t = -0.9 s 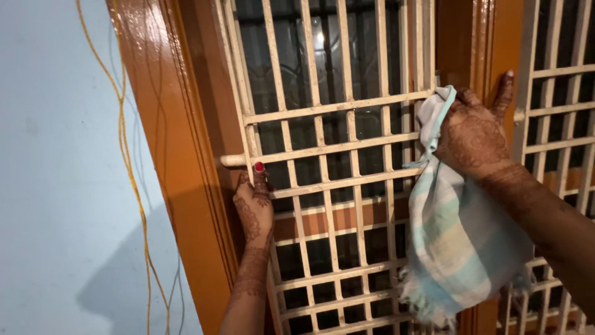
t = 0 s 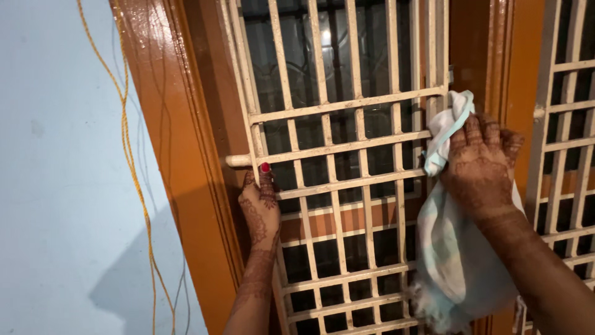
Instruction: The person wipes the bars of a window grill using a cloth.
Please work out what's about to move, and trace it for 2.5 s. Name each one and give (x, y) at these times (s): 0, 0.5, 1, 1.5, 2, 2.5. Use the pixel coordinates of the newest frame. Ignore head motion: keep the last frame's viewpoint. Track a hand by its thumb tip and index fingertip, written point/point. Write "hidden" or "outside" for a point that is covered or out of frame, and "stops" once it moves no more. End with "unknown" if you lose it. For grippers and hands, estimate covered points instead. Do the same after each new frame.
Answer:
blue and white checked cloth: (460, 223) (454, 240) (461, 268) (424, 197) (445, 212) (409, 205)
right hand: (445, 156)/(458, 121) (431, 188)/(449, 156) (458, 217)/(463, 179) (405, 173)/(426, 138) (433, 200)/(446, 171) (393, 189)/(405, 157)

